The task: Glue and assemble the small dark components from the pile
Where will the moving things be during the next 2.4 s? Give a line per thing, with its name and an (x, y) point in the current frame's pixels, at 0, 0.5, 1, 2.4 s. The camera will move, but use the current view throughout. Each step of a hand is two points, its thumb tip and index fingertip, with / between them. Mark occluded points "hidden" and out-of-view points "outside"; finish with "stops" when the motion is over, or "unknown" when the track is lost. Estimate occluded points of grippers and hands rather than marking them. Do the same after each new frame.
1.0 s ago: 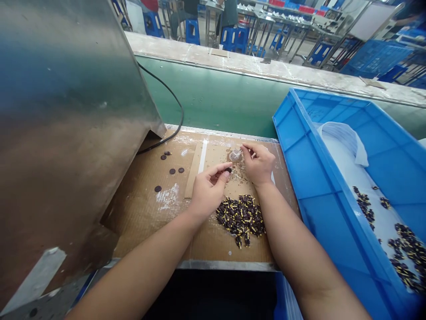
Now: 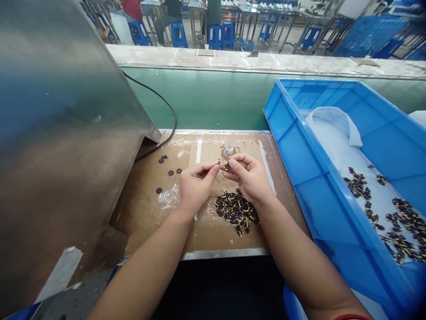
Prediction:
left hand: (221, 168)/(219, 163) (212, 165)/(209, 164) (212, 166)/(210, 165) (219, 174)/(219, 163)
right hand: (231, 160)/(232, 162) (224, 170)/(223, 162) (221, 172)/(219, 163) (227, 169)/(225, 162)

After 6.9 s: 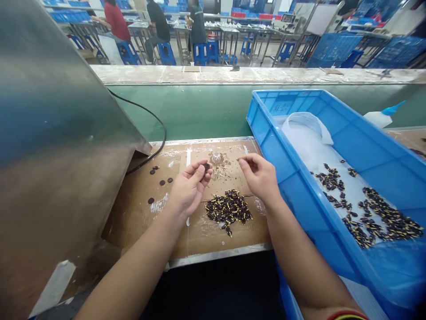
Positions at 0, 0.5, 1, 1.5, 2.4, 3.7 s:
small dark round disc: (206, 166) hidden hidden hidden (203, 166) (198, 167)
small dark component with yellow markings: (238, 160) (222, 147) (218, 150) (221, 149) (212, 165) (202, 168)
left hand: (206, 167)/(205, 164) (205, 172)/(209, 170) (208, 178)/(209, 181) (202, 179)/(207, 180) (205, 169)/(202, 166) (198, 168)/(196, 167)
right hand: (242, 163)/(239, 164) (225, 148)/(220, 145) (220, 150)/(216, 148) (223, 150)/(219, 148) (214, 162)/(215, 163) (207, 173)/(202, 166)

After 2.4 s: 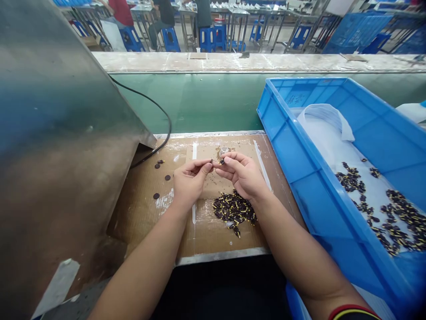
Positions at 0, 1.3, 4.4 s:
small dark component with yellow markings: (222, 162) (211, 165) hidden
right hand: (225, 158)/(225, 159) (216, 170)/(211, 162) unknown

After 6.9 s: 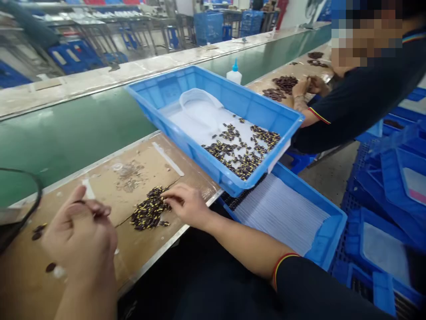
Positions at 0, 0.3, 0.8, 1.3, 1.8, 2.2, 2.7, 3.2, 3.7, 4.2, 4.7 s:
small dark round disc: hidden hidden hidden hidden hidden hidden (83, 190) (87, 188) (88, 186) (83, 189) (72, 192)
small dark component with yellow markings: hidden (134, 174) (109, 156) (112, 161) (110, 162) (109, 163) (120, 158) (95, 177) (92, 182) (91, 184) (80, 185)
left hand: (90, 195)/(85, 186) (74, 188)/(83, 180) (69, 193)/(83, 185) (85, 188)/(89, 182) (77, 190)/(85, 183) (78, 190)/(86, 184) (78, 190)/(86, 187) (91, 189)/(85, 185) (92, 190)/(92, 186) (85, 190)/(82, 189) (71, 194)/(73, 194)
right hand: (164, 201)/(159, 198) (132, 179)/(135, 169) (109, 156)/(106, 154) (113, 159)/(110, 160) (111, 161)/(107, 162) (110, 162)/(107, 163) (120, 157)/(119, 158) (90, 173)/(100, 172) (88, 179)/(96, 178) (87, 181)/(94, 180) (78, 181)/(82, 179)

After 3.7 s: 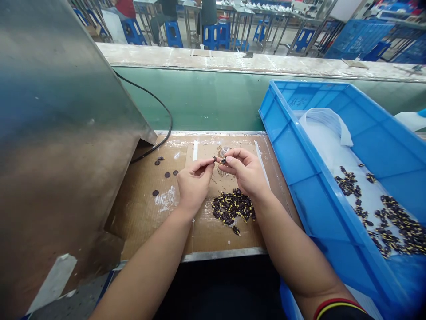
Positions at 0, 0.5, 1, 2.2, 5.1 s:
small dark component with yellow markings: (224, 161) (224, 163) (223, 161) (211, 163) hidden
left hand: (216, 164)/(215, 160) (215, 163)/(209, 158) (210, 163)/(206, 160) (209, 163)/(204, 162) unknown
right hand: (226, 158)/(226, 159) (225, 159)/(226, 160) (226, 158)/(224, 155) (217, 169)/(211, 164) (359, 253)/(363, 255)

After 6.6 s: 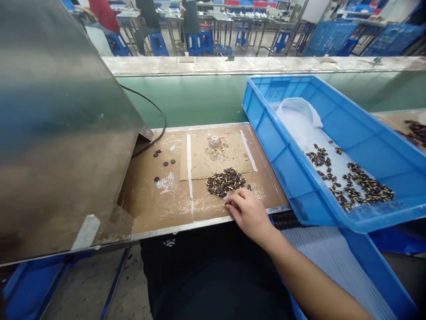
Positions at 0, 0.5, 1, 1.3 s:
right hand: (230, 203)/(228, 204) (222, 131)/(221, 128) (218, 131)/(217, 131) (218, 132)/(215, 132)

